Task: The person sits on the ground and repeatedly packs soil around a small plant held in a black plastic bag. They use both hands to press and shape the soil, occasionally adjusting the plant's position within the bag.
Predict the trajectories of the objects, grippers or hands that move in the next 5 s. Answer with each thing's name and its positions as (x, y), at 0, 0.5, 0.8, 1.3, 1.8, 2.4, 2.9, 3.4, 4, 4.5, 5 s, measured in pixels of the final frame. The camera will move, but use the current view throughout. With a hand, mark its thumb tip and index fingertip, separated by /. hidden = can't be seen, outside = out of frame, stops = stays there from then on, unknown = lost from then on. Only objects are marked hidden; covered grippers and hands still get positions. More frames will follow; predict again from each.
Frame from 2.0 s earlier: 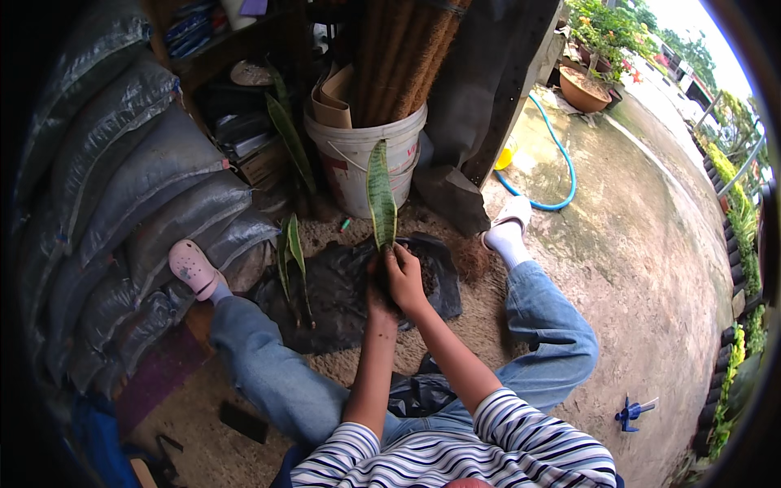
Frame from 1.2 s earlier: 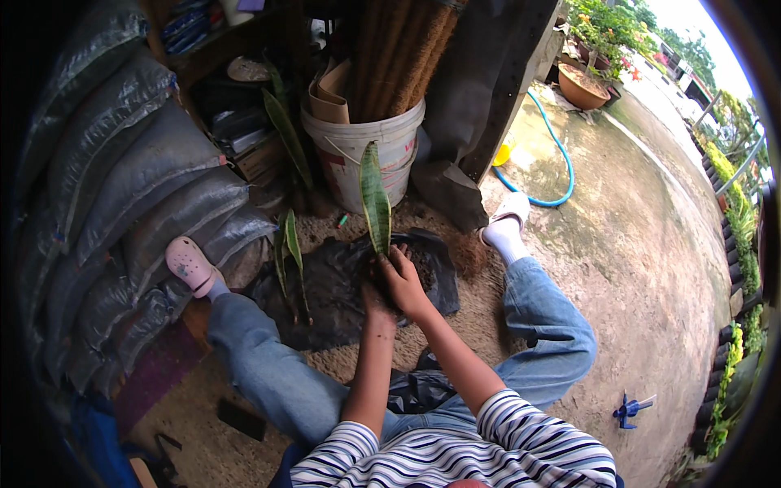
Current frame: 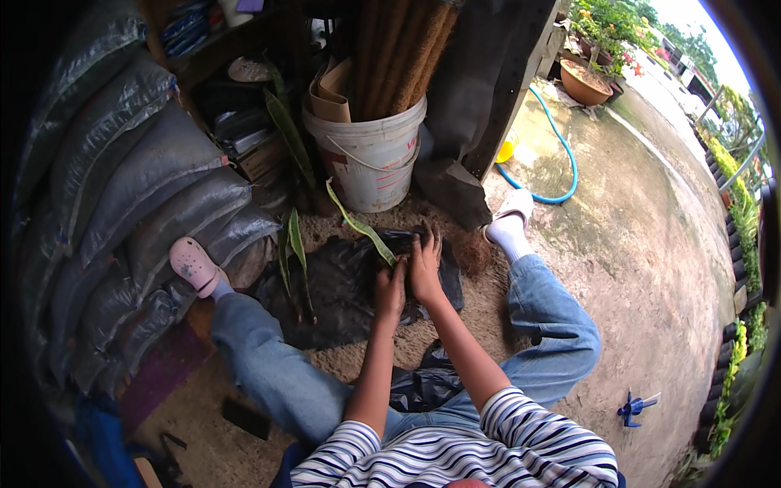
snake plant leaf with soil ball: (377, 244) (371, 253) (370, 244) (369, 240) (381, 248) (373, 276) (385, 283) (371, 265) (386, 238) (409, 238) (437, 232)
left hand: (398, 259)/(409, 259) (384, 257)/(402, 257) (381, 255)/(398, 259) (388, 243)/(405, 243) (390, 255)/(408, 252) (398, 257)/(418, 247) (396, 271)/(418, 265) (398, 258)/(411, 239) (390, 268)/(387, 250) (406, 257)/(412, 247) (376, 261)/(391, 249)
right hand: (411, 239)/(426, 223) (400, 273)/(400, 247) (403, 275)/(426, 242) (424, 268)/(430, 240) (415, 270)/(409, 250) (428, 265)/(427, 267) (408, 281)/(414, 275) (432, 270)/(430, 255) (402, 280)/(405, 259) (428, 260)/(415, 249) (430, 253)/(422, 250)

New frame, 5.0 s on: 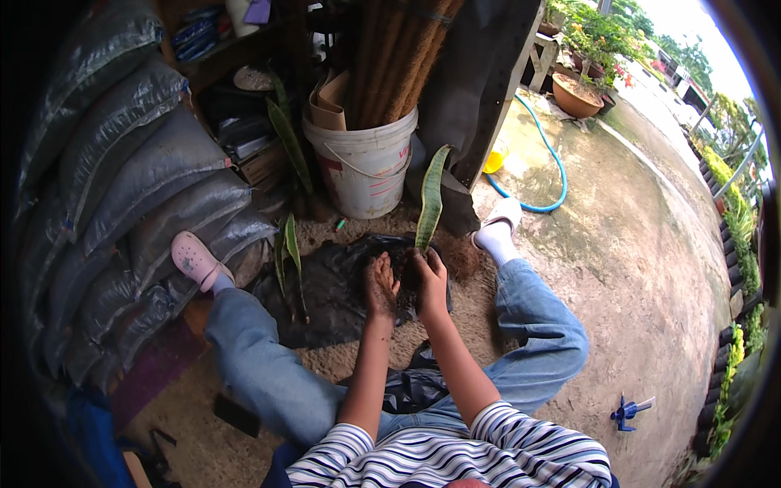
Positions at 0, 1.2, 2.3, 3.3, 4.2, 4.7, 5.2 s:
snake plant leaf with soil ball: (425, 232) (389, 242) (373, 251) (376, 245) (367, 273) (373, 278) (353, 266)
left hand: (368, 260)/(383, 250) (389, 263)/(404, 250) (382, 252)/(401, 252) (390, 262)/(403, 264) (371, 255)/(395, 255) (385, 259)/(411, 245) (353, 267)/(383, 235)
right hand: (418, 252)/(411, 250) (396, 274)/(406, 251) (391, 283)/(404, 251) (395, 286)/(393, 262) (447, 263)/(429, 248) (428, 264)/(417, 270) (404, 271)/(396, 270)

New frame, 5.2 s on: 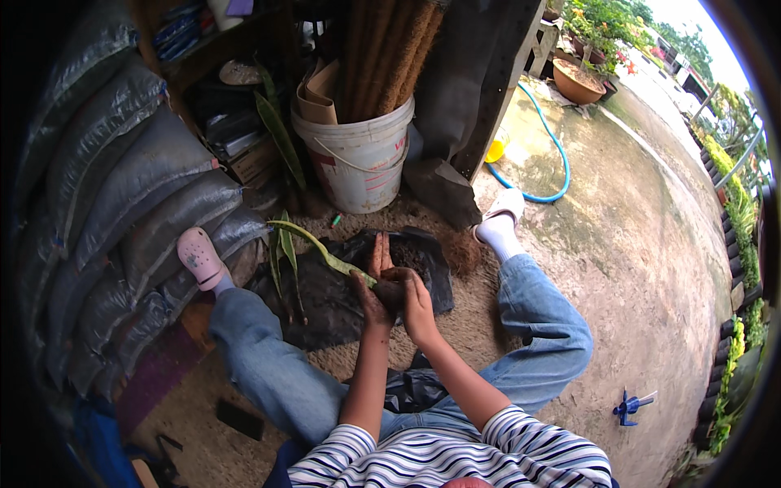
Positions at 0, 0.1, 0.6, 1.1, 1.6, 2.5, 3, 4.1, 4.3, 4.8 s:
snake plant leaf with soil ball: (349, 270) (351, 270) (384, 273) (419, 235) (451, 228) (333, 242) (280, 267) stops
left hand: (348, 272)/(380, 235) (342, 265)/(386, 235) (400, 266)/(433, 257) (405, 252)/(433, 246) (454, 267)/(454, 258) (344, 264)/(342, 256) (281, 285)/(288, 277) (282, 285)/(291, 275) (280, 287)/(288, 276) (276, 290)/(289, 278)
right hand: (402, 274)/(394, 272) (389, 282)/(401, 260) (445, 222)/(463, 204) (440, 245)/(453, 227) (491, 231)/(462, 226) (402, 246)/(410, 238) (356, 280)/(359, 260) (354, 280)/(347, 270) (356, 287)/(352, 274) (362, 243)/(354, 227)

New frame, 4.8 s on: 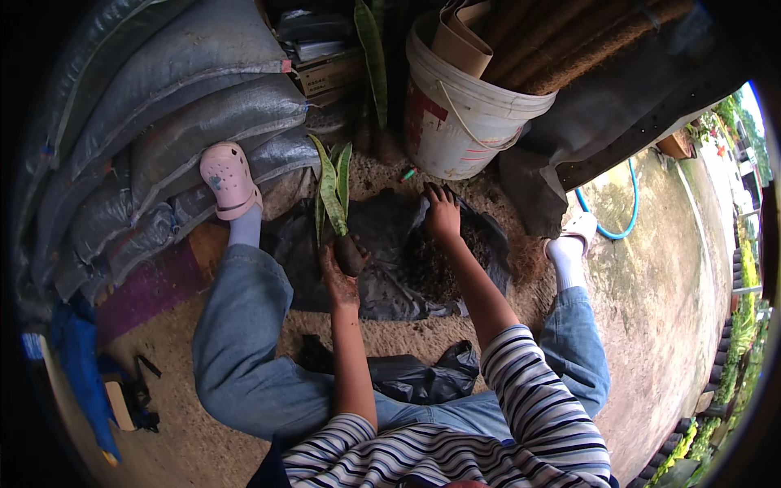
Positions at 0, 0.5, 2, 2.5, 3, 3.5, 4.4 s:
snake plant leaf with soil ball: (336, 215) (337, 216) (324, 218) (324, 218) (323, 218) (327, 219) (423, 151)
left hand: (323, 246)/(341, 231) (327, 245)/(342, 231) (316, 246)/(331, 231) (315, 246)/(331, 231) (316, 246)/(329, 230) (319, 246)/(334, 233) (398, 160)/(412, 166)
right hand: (430, 209)/(427, 189) (415, 250)/(414, 234) (413, 291)/(400, 274) (403, 280)/(390, 263) (395, 287)/(381, 272) (402, 273)/(392, 257) (450, 243)/(453, 224)

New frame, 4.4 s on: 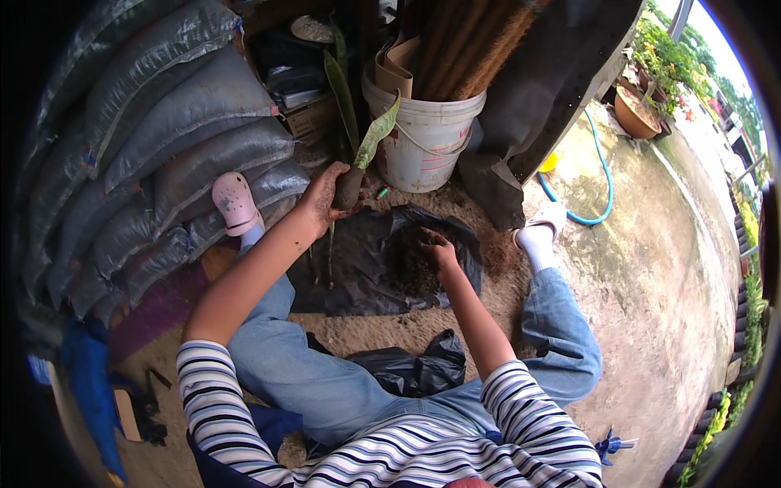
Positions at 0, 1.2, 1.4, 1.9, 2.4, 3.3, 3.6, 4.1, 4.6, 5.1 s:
snake plant leaf with soil ball: (364, 157) (382, 168) stops
left hand: (346, 165)/(359, 170) (361, 176)/(370, 185) (354, 179)/(364, 188) (358, 179)/(368, 188) stops
right hand: (418, 244)/(420, 229) (440, 229)/(428, 228) (431, 231)/(424, 228) (436, 227)/(425, 225) (434, 225)/(421, 227) (441, 216)/(430, 234) (443, 215)/(433, 233) (433, 215)/(421, 212) (441, 212)/(432, 232) (428, 217)/(421, 213)

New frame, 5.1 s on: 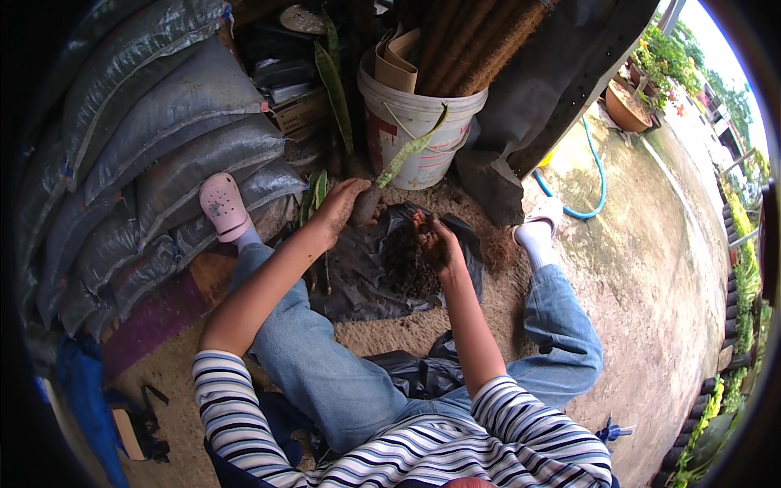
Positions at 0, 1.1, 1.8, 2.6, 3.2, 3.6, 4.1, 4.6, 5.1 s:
snake plant leaf with soil ball: (389, 171) (409, 183) (402, 179) (398, 177) (410, 180) (417, 179) (410, 177) (414, 175) (420, 176)
left hand: (367, 181)/(375, 189) (404, 221)/(395, 209) (402, 220)/(398, 207) (401, 215)/(391, 202) (409, 217)/(401, 204) (413, 218)/(407, 205) (412, 215)/(402, 200) stops
right hand: (433, 217)/(425, 212) (421, 208)/(413, 205) (421, 219)/(419, 216) (442, 225)/(441, 221) (489, 222)/(492, 223) (498, 219)/(498, 218) (501, 212)/(499, 205) (501, 204)/(497, 199) (505, 199)/(504, 193)

